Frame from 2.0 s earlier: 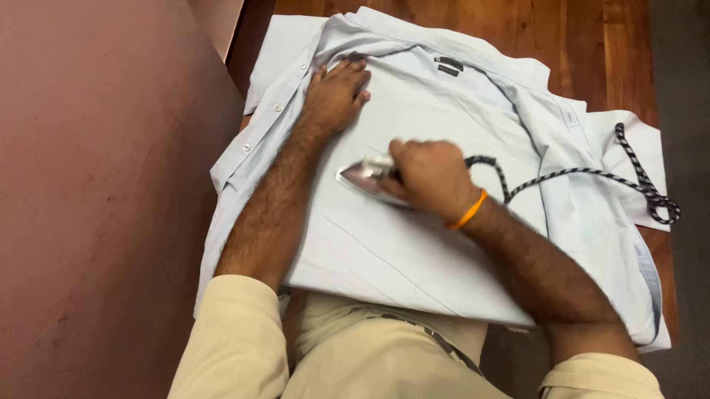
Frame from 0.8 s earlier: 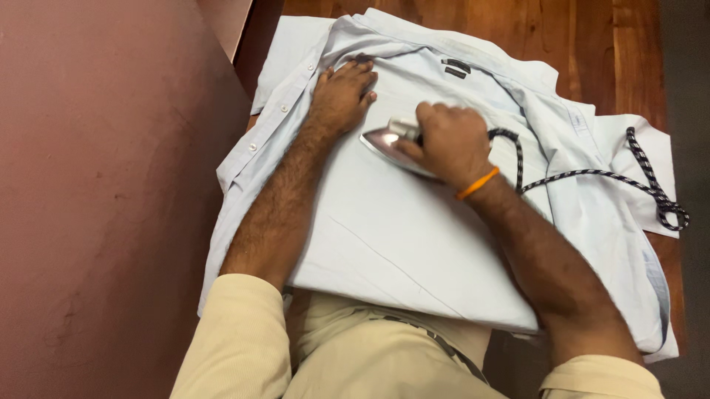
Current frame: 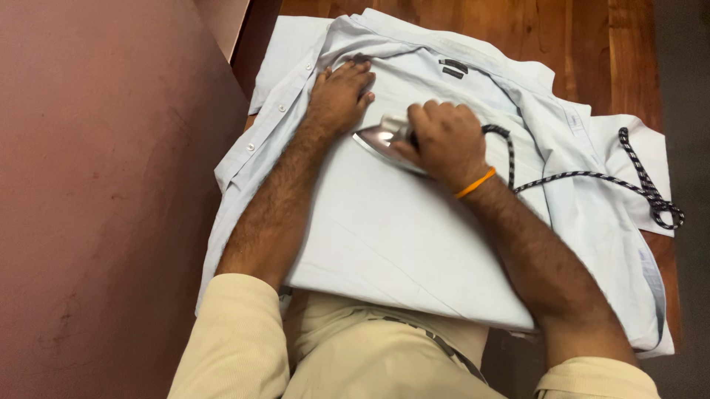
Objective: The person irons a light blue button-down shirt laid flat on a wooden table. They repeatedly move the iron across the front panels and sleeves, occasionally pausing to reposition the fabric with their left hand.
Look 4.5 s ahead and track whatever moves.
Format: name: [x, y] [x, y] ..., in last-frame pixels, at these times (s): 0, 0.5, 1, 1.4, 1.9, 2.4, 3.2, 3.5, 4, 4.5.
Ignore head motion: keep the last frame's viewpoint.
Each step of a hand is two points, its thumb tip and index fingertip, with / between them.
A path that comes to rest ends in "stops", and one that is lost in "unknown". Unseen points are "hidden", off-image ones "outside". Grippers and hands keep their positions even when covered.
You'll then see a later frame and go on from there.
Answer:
chrome clothes iron with braided cord: [401, 144] [410, 141] [410, 139] [376, 207] [399, 132] [388, 198] [413, 117] [397, 180] [375, 223] [419, 134]
right hand: [389, 143]/[418, 124] [399, 141]/[426, 120] [404, 143]/[421, 96] [365, 214]/[386, 196] [389, 131]/[418, 114] [383, 201]/[406, 182] [402, 114]/[432, 94] [389, 175]/[415, 160] [368, 230]/[389, 203] [417, 142]/[433, 97]

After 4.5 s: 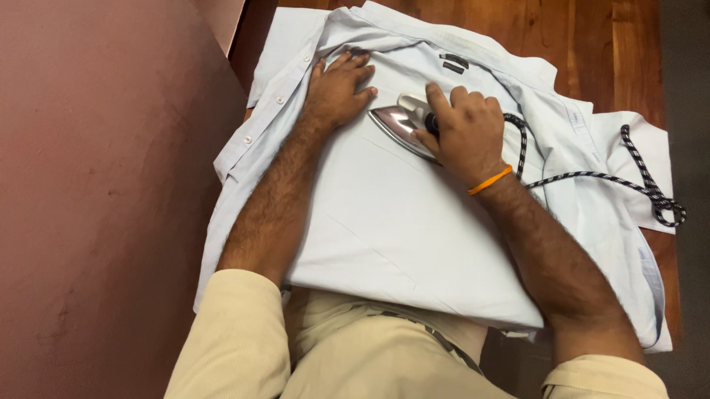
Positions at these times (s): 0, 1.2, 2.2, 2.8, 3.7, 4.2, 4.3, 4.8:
chrome clothes iron with braided cord: [416, 129] [423, 127] [421, 129] [375, 221] [393, 184] [387, 177] [401, 155] [382, 197]
right hand: [414, 136]/[431, 90] [419, 132]/[441, 107] [417, 131]/[440, 95] [375, 225]/[391, 204] [393, 182]/[409, 164] [378, 175]/[394, 135] [394, 145]/[418, 107] [385, 206]/[406, 183]

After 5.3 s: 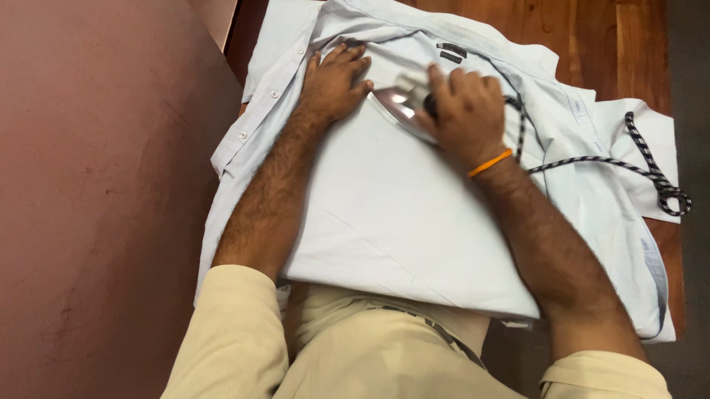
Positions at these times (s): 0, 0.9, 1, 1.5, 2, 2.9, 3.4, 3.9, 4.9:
chrome clothes iron with braided cord: [416, 110] [369, 204] [371, 198] [397, 142] [416, 126] [404, 134] [403, 134] [405, 140] [365, 204]
right hand: [413, 112]/[433, 67] [376, 209]/[384, 188] [383, 201]/[386, 178] [396, 139]/[404, 98] [416, 131]/[440, 105] [399, 137]/[410, 88] [398, 131]/[423, 107] [401, 143]/[421, 113] [364, 207]/[376, 188]

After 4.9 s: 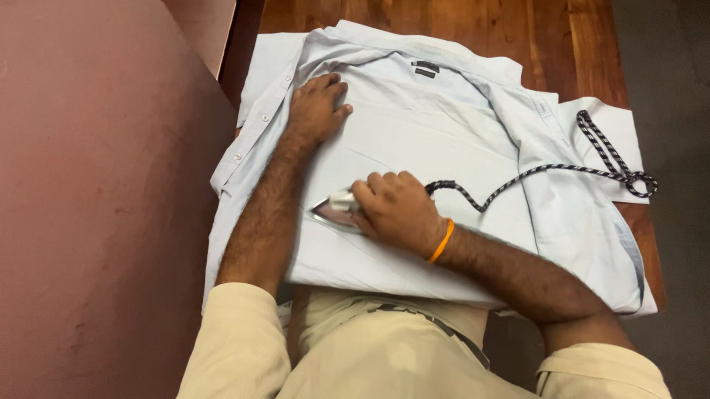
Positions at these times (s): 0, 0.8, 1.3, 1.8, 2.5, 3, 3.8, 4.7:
chrome clothes iron with braided cord: [355, 211] [388, 146] [365, 195] [389, 134] [373, 226] [403, 132] [408, 140] [372, 196]
right hand: [354, 214]/[364, 196] [382, 138]/[401, 122] [359, 192]/[366, 168] [388, 138]/[392, 90] [381, 230]/[372, 209] [400, 127]/[407, 86] [421, 140]/[411, 106] [379, 196]/[371, 170]

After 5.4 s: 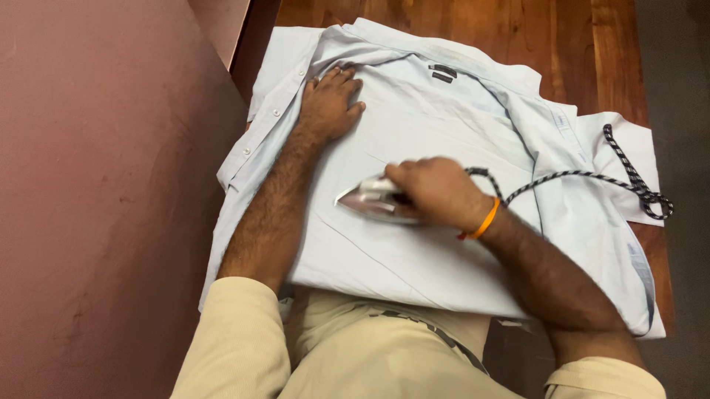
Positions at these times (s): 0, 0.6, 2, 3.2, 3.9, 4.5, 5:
chrome clothes iron with braided cord: [387, 199] [408, 165] [375, 209] [372, 217] [400, 180] [435, 135] [388, 222]
right hand: [396, 207]/[396, 181] [422, 167]/[411, 131] [369, 214]/[382, 188] [374, 221]/[380, 196] [400, 187]/[411, 157] [432, 145]/[454, 109] [395, 226]/[405, 205]

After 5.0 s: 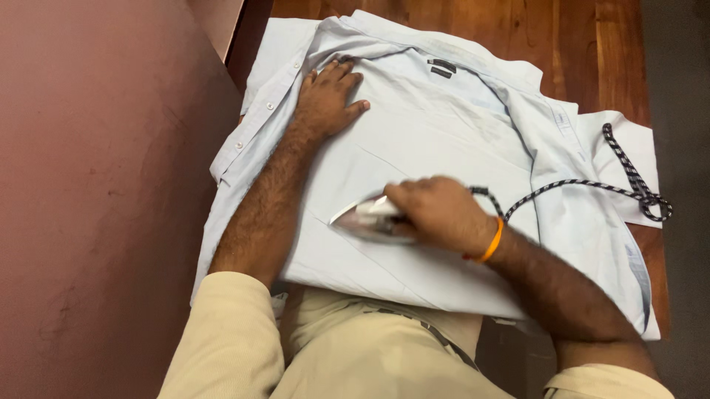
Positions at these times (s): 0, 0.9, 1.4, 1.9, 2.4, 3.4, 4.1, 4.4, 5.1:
chrome clothes iron with braided cord: [382, 219] [373, 228] [423, 125] [382, 227] [410, 142] [412, 127] [372, 219] [385, 172] [381, 209]
right hand: [389, 224]/[398, 203] [385, 242]/[389, 213] [420, 130]/[441, 90] [396, 241]/[403, 213] [412, 126]/[432, 101] [408, 137]/[425, 87] [385, 234]/[384, 203] [389, 173]/[394, 145] [378, 215]/[395, 195]

